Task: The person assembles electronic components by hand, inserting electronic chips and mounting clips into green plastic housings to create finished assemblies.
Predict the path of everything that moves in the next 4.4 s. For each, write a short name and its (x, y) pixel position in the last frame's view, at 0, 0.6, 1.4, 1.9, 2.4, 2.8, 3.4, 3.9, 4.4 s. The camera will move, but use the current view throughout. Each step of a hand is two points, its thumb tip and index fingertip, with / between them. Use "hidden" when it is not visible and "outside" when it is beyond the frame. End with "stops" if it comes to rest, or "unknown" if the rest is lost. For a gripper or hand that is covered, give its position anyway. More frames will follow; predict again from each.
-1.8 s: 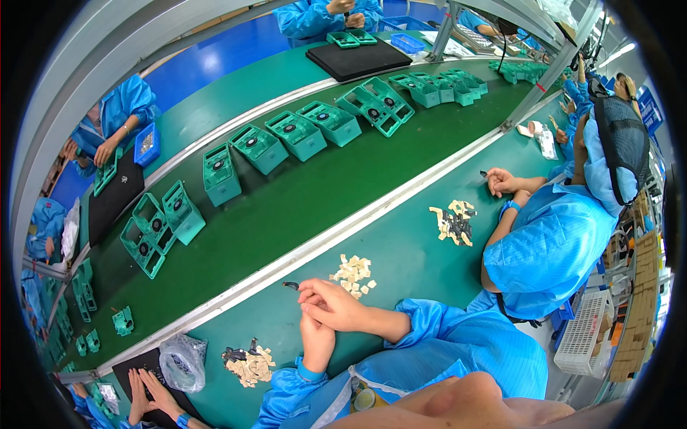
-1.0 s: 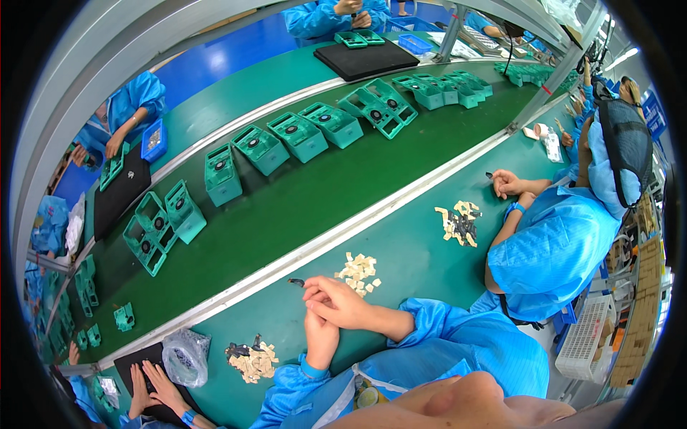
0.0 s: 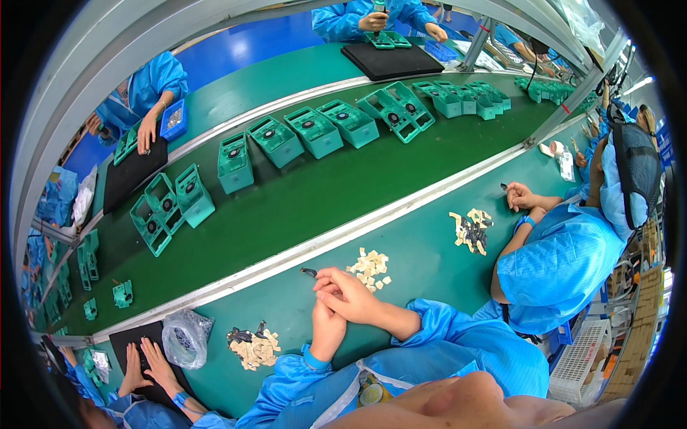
small black clip: (309, 271) (313, 270) (316, 266) (318, 266) (319, 265) (323, 264) (324, 262) (326, 261) (329, 260)
right hand: (321, 295)/(318, 277) (326, 293)/(322, 274) (329, 290)/(326, 272) (331, 288)/(328, 271) (332, 287)/(329, 270) (334, 287)/(331, 270) (336, 286)/(333, 269) stops

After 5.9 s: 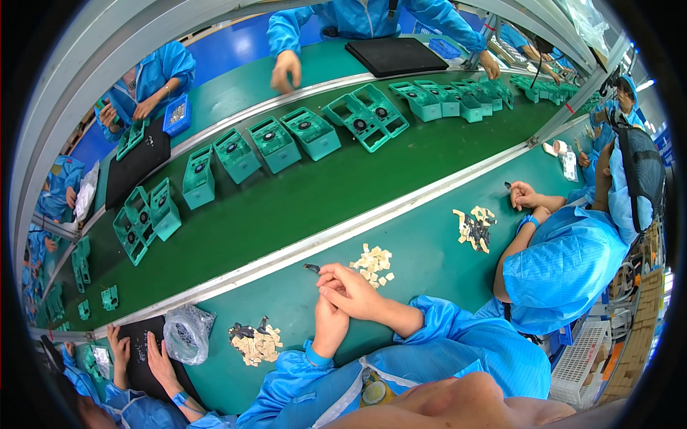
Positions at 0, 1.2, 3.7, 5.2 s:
small black clip: (312, 267) (316, 266) (321, 264) (327, 262)
right hand: (324, 292)/(321, 274) (327, 291)/(325, 273) (333, 288)/(330, 272) (339, 285)/(336, 268)

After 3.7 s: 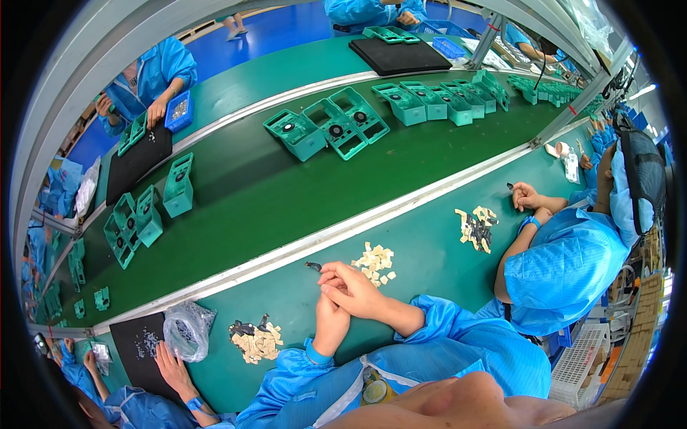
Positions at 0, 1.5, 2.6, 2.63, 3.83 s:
small black clip: (313, 265) (319, 263) (335, 249) (336, 249) hidden
left hand: (351, 292)/(349, 279) (356, 289)/(355, 277) (369, 274)/(367, 265) (370, 274)/(368, 266) (381, 272)/(376, 263)
right hand: (325, 289)/(323, 272) (331, 286)/(328, 269) (347, 271)/(342, 254) (348, 272)/(343, 254) unknown

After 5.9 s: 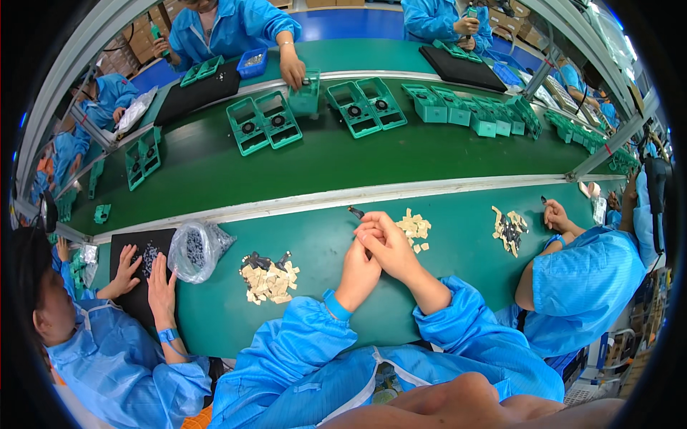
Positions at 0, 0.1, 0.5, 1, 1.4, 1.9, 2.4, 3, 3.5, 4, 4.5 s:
small black clip: hidden hidden hidden hidden (372, 209) (379, 207) (384, 207) (389, 207) (395, 206) (400, 205) (404, 204)

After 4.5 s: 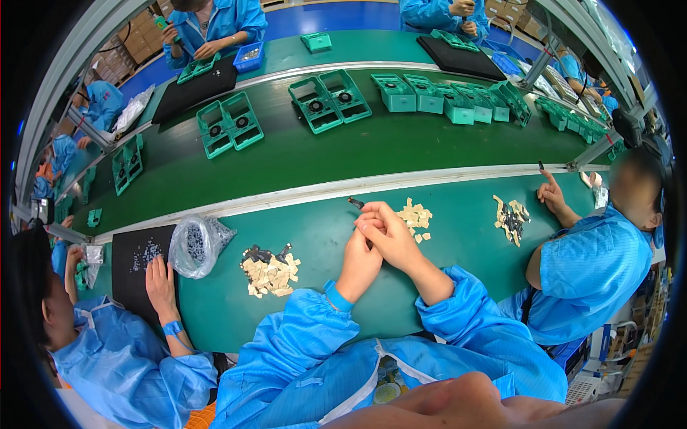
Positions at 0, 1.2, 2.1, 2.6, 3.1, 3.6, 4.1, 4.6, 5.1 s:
small black clip: (356, 203) (368, 201) (377, 200) (381, 199) (386, 198) (390, 197) (395, 196) (399, 196) (407, 193)
right hand: (363, 226)/(362, 210) (374, 224)/(374, 208) (383, 223)/(383, 207) unknown

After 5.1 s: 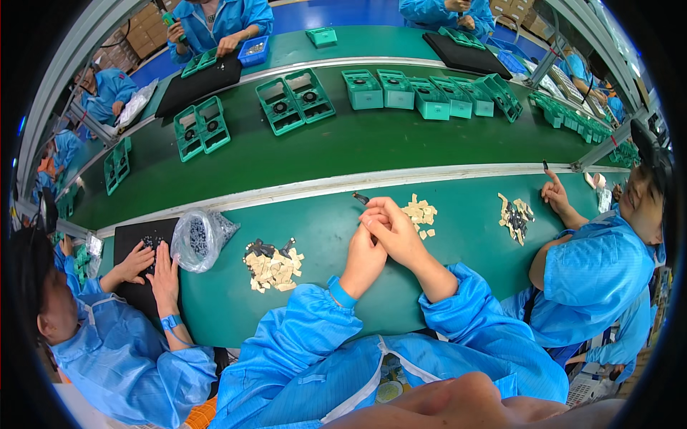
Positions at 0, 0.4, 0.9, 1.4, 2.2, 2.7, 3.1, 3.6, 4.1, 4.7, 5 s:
small black clip: (365, 197) (373, 194) (382, 192) (379, 190) (380, 186) (385, 183) (386, 182) (387, 180) (387, 180) (386, 179) (391, 175)
left hand: (390, 231)/(388, 220) (396, 231)/(393, 221) (409, 223)/(408, 211) (406, 219)/(407, 211) (405, 213)/(402, 208) (409, 212)/(409, 207) (409, 212)/(410, 207) (410, 209)/(410, 205) (412, 207)/(410, 203) stops

